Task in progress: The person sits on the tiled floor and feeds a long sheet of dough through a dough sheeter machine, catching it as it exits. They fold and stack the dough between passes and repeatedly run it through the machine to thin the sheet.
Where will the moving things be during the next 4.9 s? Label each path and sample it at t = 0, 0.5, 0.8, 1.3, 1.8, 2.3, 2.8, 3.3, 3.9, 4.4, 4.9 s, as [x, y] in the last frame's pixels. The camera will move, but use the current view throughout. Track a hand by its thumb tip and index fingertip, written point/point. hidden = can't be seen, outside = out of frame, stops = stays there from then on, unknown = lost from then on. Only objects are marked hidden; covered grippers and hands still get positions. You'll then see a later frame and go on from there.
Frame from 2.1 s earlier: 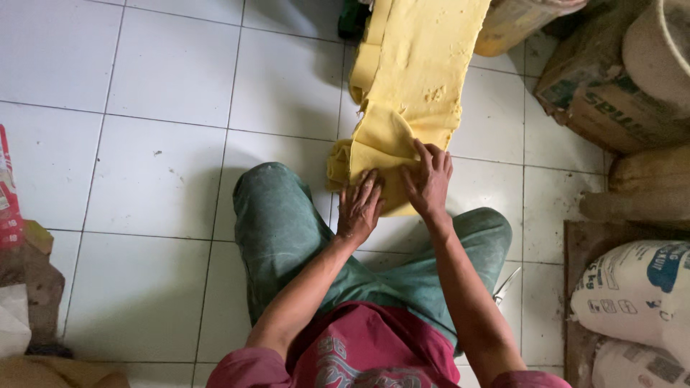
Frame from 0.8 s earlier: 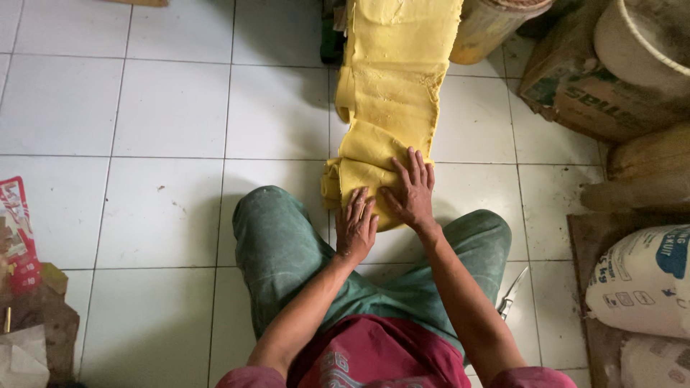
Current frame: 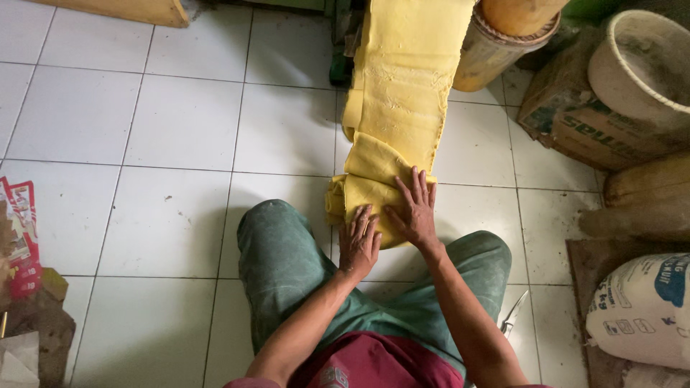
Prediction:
long yellow dough sheet: [399, 121] [397, 125] [391, 122] [386, 125] [385, 148] [381, 163] [386, 150] [388, 162] [401, 143] [392, 131] [398, 143]
left hand: [380, 235]/[375, 216] [379, 238]/[375, 220] [379, 237]/[375, 217] [378, 239]/[376, 220] [375, 239]/[369, 219] [338, 229]/[339, 227] [330, 226]/[344, 227] [340, 230]/[360, 240] [353, 229]/[376, 239] [357, 216]/[384, 221] [371, 228]/[372, 229]
right hand: [386, 208]/[398, 178] [387, 201]/[396, 178] [375, 167]/[386, 135] [400, 222]/[427, 203] [410, 216]/[432, 210] [410, 215]/[432, 209] [436, 218]/[434, 216] [430, 227]/[419, 228] [440, 235]/[430, 234] [445, 206]/[436, 213] [444, 206]/[449, 210]

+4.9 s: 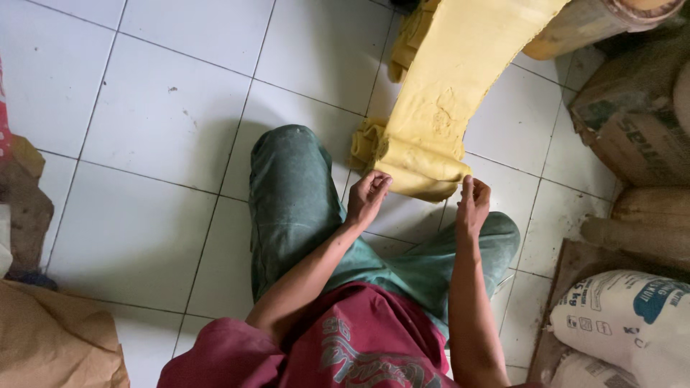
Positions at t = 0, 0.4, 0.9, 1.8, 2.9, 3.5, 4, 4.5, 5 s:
long yellow dough sheet: [447, 95] [444, 86] [460, 59] [477, 55] [475, 70] [458, 112] [488, 57] [490, 52] [479, 55]
left hand: [390, 181]/[390, 182] [387, 174]/[376, 164] [416, 160]/[397, 121] [427, 175]/[415, 145] [414, 164]/[414, 147] [369, 141]/[360, 127] [450, 4]/outside outside outside
right hand: [470, 177]/[470, 181] [441, 179]/[455, 172] [439, 156]/[454, 138] [470, 155]/[471, 160] [455, 150]/[458, 146] [472, 180]/[471, 177] [522, 59]/[516, 48] [508, 24]/[502, 8] [516, 47]/[511, 32]

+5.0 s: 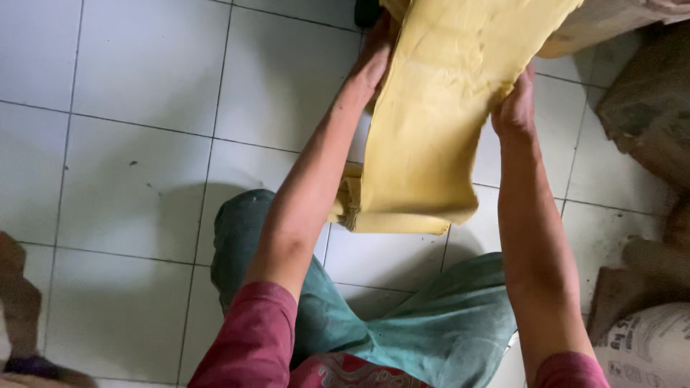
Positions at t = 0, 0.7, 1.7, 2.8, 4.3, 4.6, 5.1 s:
long yellow dough sheet: [437, 108] [433, 110] [411, 202] [411, 202] [422, 147] [425, 151] [393, 134]
left hand: [412, 8]/[426, 1] [348, 150]/[346, 143] [345, 337]/[344, 335] [361, 279]/[367, 258] [361, 169]/[348, 131] [353, 175]/[348, 160] [331, 163]/[324, 165]
right hand: [509, 58]/[503, 36] [455, 160]/[449, 148] [502, 243]/[514, 234] [431, 242]/[445, 237] [473, 175]/[449, 155] [483, 176]/[449, 165] [410, 227]/[438, 226]

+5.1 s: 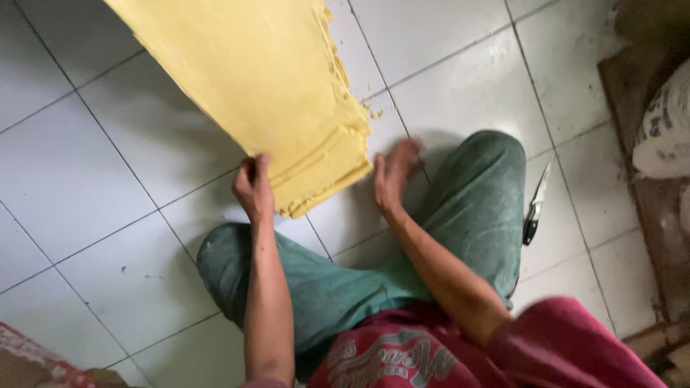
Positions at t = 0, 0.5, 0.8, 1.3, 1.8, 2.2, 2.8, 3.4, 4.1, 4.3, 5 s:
long yellow dough sheet: [275, 97] [258, 64] [263, 73] [276, 98] [274, 101] [281, 124] [298, 105] [298, 55] [273, 20] [267, 12] [304, 33]
left hand: [263, 155]/[262, 160] [242, 137]/[243, 136] [275, 150]/[234, 136] [310, 157]/[281, 113] [313, 140]/[271, 110] [353, 192]/[314, 154] [324, 184]/[303, 177] [331, 165]/[311, 163] outside outside [319, 161]/[329, 156]
right hand: [376, 157]/[402, 137] [368, 113]/[371, 91] [345, 55]/[336, 30] [370, 160]/[376, 132] [363, 136]/[372, 106] [381, 117]/[383, 104] [361, 138]/[374, 101] [371, 124]/[372, 106] outside outside [389, 126]/[380, 109]

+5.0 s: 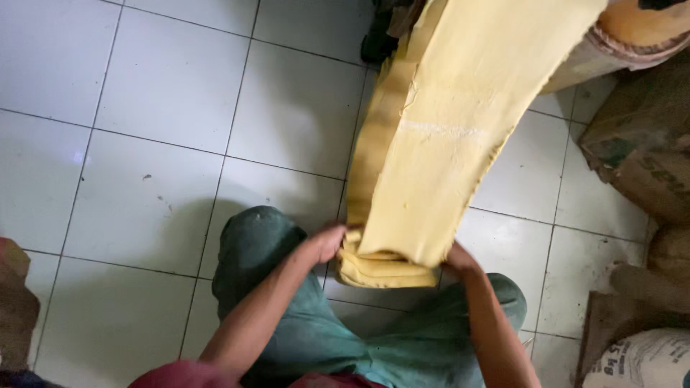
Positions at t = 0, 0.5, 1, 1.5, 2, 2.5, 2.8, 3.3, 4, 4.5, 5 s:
long yellow dough sheet: [442, 140] [421, 154] [421, 149] [428, 137] [412, 173] [404, 186] [399, 187] [393, 192] [393, 195] [394, 200] [411, 163]
left hand: [362, 220]/[368, 222] [348, 230]/[342, 225] [367, 248]/[347, 223] [367, 260]/[348, 231] [362, 252]/[350, 237] [361, 252]/[345, 228] [361, 254]/[344, 224] [359, 256]/[339, 221] [368, 297]/[369, 273] [371, 298]/[368, 266] [355, 239]/[314, 221]
right hand: [429, 235]/[426, 218] [454, 232]/[448, 229] [410, 247]/[427, 232] [404, 259]/[427, 229] [410, 247]/[433, 229] [401, 258]/[426, 230] [398, 257]/[431, 230] [436, 231]/[439, 219] [420, 235]/[421, 235] [417, 260]/[420, 259] [404, 258]/[407, 244]

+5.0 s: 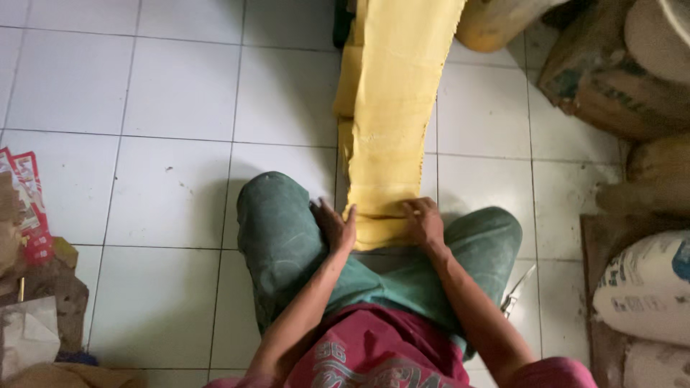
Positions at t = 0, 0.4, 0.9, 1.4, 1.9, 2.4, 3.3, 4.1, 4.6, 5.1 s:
long yellow dough sheet: [392, 124] [401, 109] [402, 113] [392, 114] [394, 149] [394, 156] [391, 156] [389, 134] stops
left hand: [356, 202]/[318, 191] [373, 193]/[357, 179] [371, 203]/[359, 205] [360, 196]/[353, 202] [368, 222]/[350, 202] [369, 237]/[342, 194] [363, 208]/[355, 218] [362, 192]/[351, 195] [364, 185]/[347, 183] [370, 171]/[347, 176]
right hand: [402, 210]/[403, 198] [400, 200]/[406, 201] [403, 200]/[407, 195] [405, 192]/[409, 201] [399, 217]/[405, 208] [399, 236]/[400, 207] [408, 207]/[408, 217] [409, 170]/[417, 169] [387, 176]/[426, 155] [407, 173]/[423, 173]

